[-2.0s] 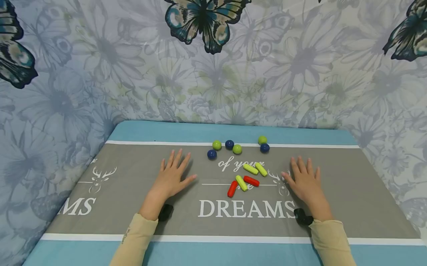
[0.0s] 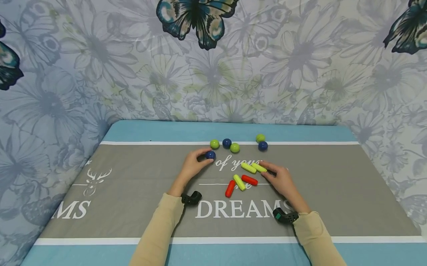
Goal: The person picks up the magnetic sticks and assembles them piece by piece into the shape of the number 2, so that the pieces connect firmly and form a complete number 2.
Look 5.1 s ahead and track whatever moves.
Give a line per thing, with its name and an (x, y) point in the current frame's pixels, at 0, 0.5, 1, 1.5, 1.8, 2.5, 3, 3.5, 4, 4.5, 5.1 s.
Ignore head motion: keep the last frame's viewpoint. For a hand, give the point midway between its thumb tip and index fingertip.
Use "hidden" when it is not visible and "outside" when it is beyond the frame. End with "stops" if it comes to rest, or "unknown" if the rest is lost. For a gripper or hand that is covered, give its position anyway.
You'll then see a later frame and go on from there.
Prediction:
blue magnetic ball: (211, 155) (210, 157) (210, 163) (209, 170) (209, 171) (209, 171) (207, 173) (214, 181) (218, 185) (212, 186) (211, 185)
yellow-green magnetic stick: (259, 168) (259, 168) (259, 168) (259, 168) (259, 168) (259, 168) (257, 168) (239, 182) (233, 188) (227, 186) (226, 186)
left hand: (207, 155) (206, 157) (206, 163) (205, 169) (205, 170) (205, 170) (204, 174) (211, 182) (214, 185) stops

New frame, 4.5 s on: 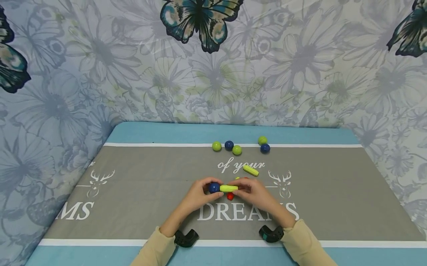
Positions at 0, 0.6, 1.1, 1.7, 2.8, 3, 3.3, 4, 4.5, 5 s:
yellow-green magnetic stick: (229, 188) (228, 188) (228, 188) (227, 186) (221, 189) (220, 189) stops
green magnetic ball: (237, 150) (237, 150) (239, 150) (245, 171) (235, 187) (235, 188) (234, 188) stops
yellow-green magnetic stick: (251, 171) (251, 171) (251, 171) (251, 171) (251, 171) (251, 171) (251, 171) (251, 169) (255, 165) (248, 194)
right hand: (225, 187) (236, 146) (233, 150) (239, 171) (229, 188) (228, 188) (237, 178) (243, 168) (248, 163) (240, 188)

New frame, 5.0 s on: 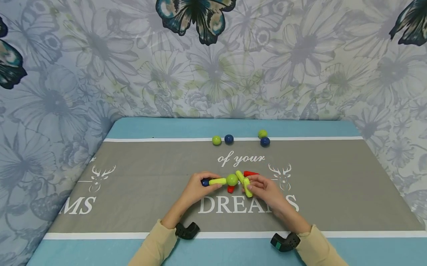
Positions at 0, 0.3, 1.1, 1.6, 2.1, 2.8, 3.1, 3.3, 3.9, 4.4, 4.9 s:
green magnetic ball: (232, 180) (232, 180) (232, 180) (226, 178) (225, 181) (225, 181) (225, 181) (223, 180) stops
yellow-green magnetic stick: (248, 188) (239, 197) (234, 197) (225, 193) (225, 194) (225, 195) (225, 195) (224, 194) stops
right hand: (240, 182) (232, 192) (228, 191) (220, 191) (219, 193) (219, 193) (218, 195) (218, 195) (234, 188) (269, 141) (260, 142)

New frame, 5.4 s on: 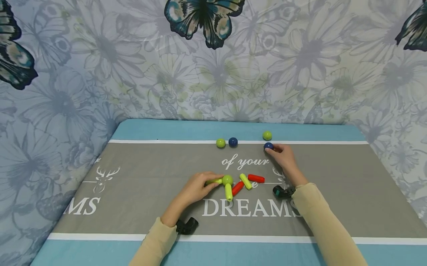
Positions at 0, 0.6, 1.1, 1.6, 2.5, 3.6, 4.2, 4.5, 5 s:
yellow-green magnetic stick: (216, 181) (215, 180) (215, 180) (214, 179) (219, 173) (218, 169) stops
green magnetic ball: (228, 180) (227, 178) (227, 179) (226, 178) (230, 172) (231, 169) stops
yellow-green magnetic stick: (229, 192) (228, 191) (228, 191) (228, 191) (230, 184) (231, 180) stops
blue magnetic ball: (269, 148) (254, 189) (234, 209) (230, 205) (230, 197) (231, 193) stops
left hand: (215, 180) (215, 179) (215, 178) (215, 178) (217, 172) (216, 168) (208, 161) (210, 160) (216, 166)
right hand: (263, 148) (248, 189) (227, 209) (223, 207) (223, 198) (224, 194) stops

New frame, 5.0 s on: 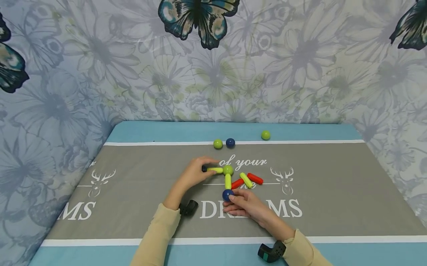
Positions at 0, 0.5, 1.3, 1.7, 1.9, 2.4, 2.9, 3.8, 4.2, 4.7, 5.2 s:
red magnetic stick: (238, 183) (238, 183) (238, 183) (238, 183) (238, 183) (238, 183) (250, 178) (210, 198) (212, 194) stops
left hand: (213, 167) (213, 170) (224, 174) (223, 174) (224, 174) (223, 173) (224, 173) (223, 171) stops
right hand: (222, 195) (222, 196) (223, 196) (241, 181) (235, 182) (233, 184) (246, 180) (208, 198) stops

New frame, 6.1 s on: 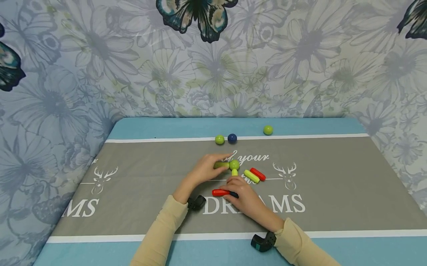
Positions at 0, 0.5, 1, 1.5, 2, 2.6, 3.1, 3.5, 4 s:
green magnetic ball: (220, 140) (220, 140) (218, 140) (200, 161) (203, 185) (207, 190) stops
left hand: (224, 159) (213, 135) (214, 140) (196, 161) (200, 187) (205, 190) stops
right hand: (216, 192) (216, 193) (217, 193) (217, 192) (216, 191) (217, 190) (217, 189) (247, 165) (250, 172)

